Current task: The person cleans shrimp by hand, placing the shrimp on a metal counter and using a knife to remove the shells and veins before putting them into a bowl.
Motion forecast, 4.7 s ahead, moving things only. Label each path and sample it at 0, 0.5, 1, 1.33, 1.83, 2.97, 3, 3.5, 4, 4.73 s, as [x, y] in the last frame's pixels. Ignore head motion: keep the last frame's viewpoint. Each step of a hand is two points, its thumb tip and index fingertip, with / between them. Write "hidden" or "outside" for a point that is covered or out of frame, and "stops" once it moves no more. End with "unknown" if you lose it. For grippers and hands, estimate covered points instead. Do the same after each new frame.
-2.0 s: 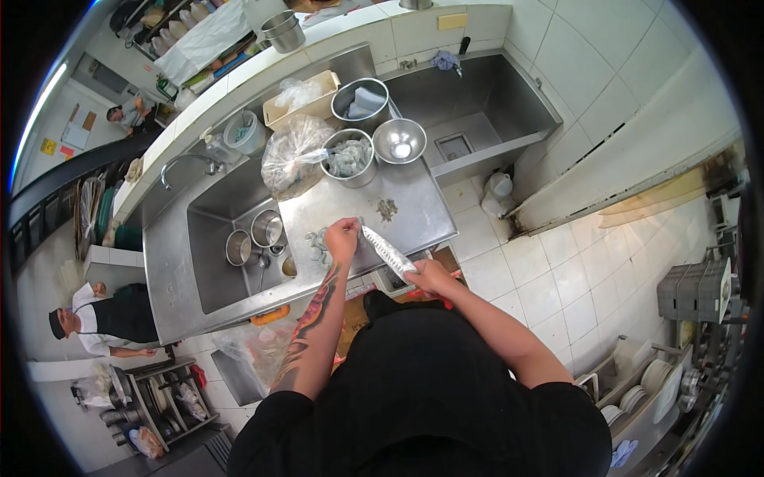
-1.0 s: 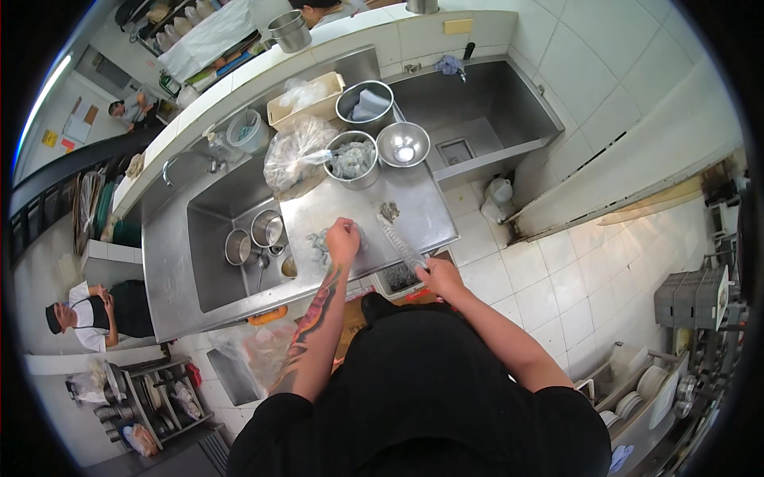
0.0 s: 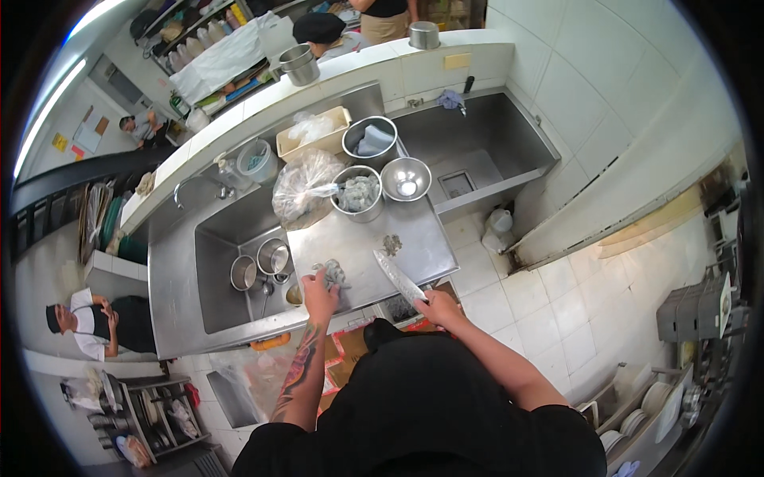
raw grey shrimp: hidden [327, 268] [355, 260] [349, 259] [364, 266] [362, 260] stops
left hand: [331, 281]/[324, 268] [330, 269]/[326, 265] [352, 254]/[352, 250] [345, 254]/[347, 250] [367, 266]/[365, 263] [363, 260]/[363, 257] [363, 260]/[363, 257] [359, 259]/[360, 253] [359, 258]/[358, 252] [360, 257]/[356, 246]

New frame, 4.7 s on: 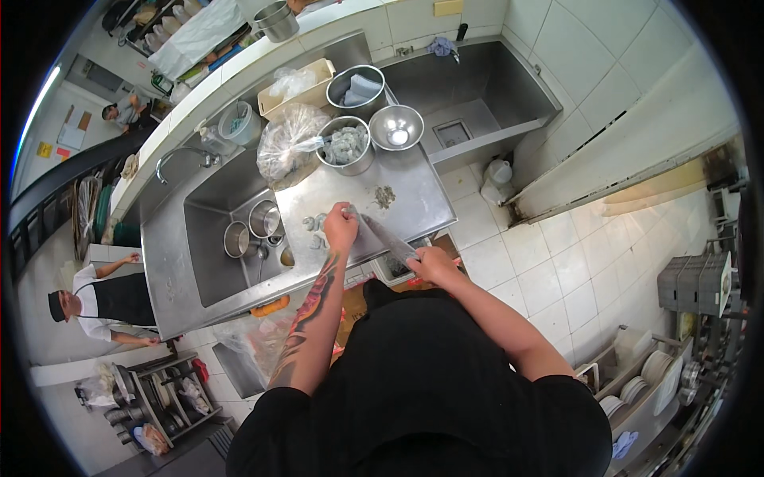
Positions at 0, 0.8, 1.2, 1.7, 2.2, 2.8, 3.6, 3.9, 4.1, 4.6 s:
large chef's knife: [393, 242] [386, 237] [397, 229] [407, 223] [396, 232] [399, 231] [392, 237] [395, 228] [393, 229] [383, 225]
raw grey shrimp: [352, 211] [349, 213] [354, 215] [366, 212] [360, 224] [341, 207] hidden hidden hidden hidden
raw grey shrimp: hidden hidden hidden [324, 219] [324, 219] [322, 217] [320, 215] [352, 213] stops
left hand: [353, 212]/[348, 201] [353, 218]/[345, 203] [351, 224]/[347, 206] [367, 219]/[363, 205] [361, 229]/[357, 215] [350, 205]/[347, 199] [319, 216]/[318, 208] [352, 216]/[348, 210] [354, 219]/[350, 212] [354, 214]/[354, 212]
right hand: [409, 258]/[421, 262] [407, 252]/[418, 253] [409, 244]/[420, 244] [419, 245]/[430, 250] [414, 247]/[426, 249] [415, 249]/[426, 252] [408, 254]/[420, 256] [408, 247]/[420, 251] [408, 245]/[418, 247] [396, 241]/[404, 245]

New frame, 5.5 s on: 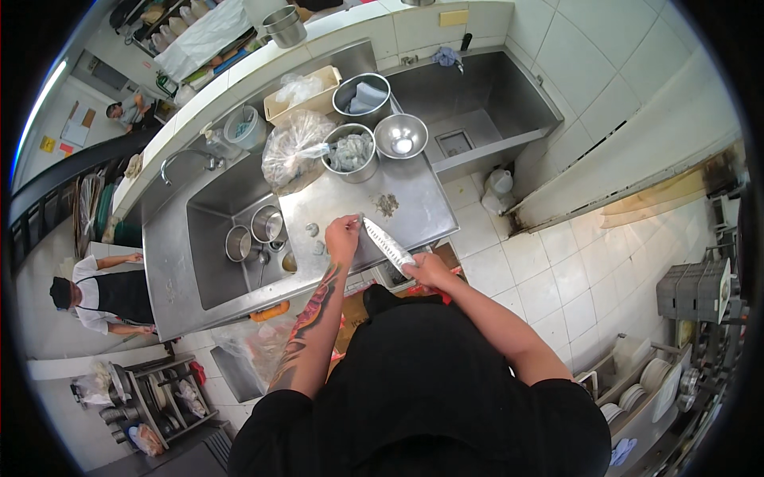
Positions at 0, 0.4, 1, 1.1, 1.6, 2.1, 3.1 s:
raw grey shrimp: hidden hidden hidden hidden hidden [334, 232] [357, 234]
left hand: [356, 221]/[356, 214] [356, 220]/[354, 213] [354, 220]/[352, 212] [353, 220]/[350, 214] [354, 224]/[349, 220] [332, 173]/[327, 164] [361, 236]/[358, 231]
right hand: [403, 263]/[408, 268] [405, 268]/[412, 273] [410, 268]/[424, 272] [415, 264]/[428, 270] [418, 262]/[429, 265] [418, 264]/[429, 267] [416, 258]/[421, 262]

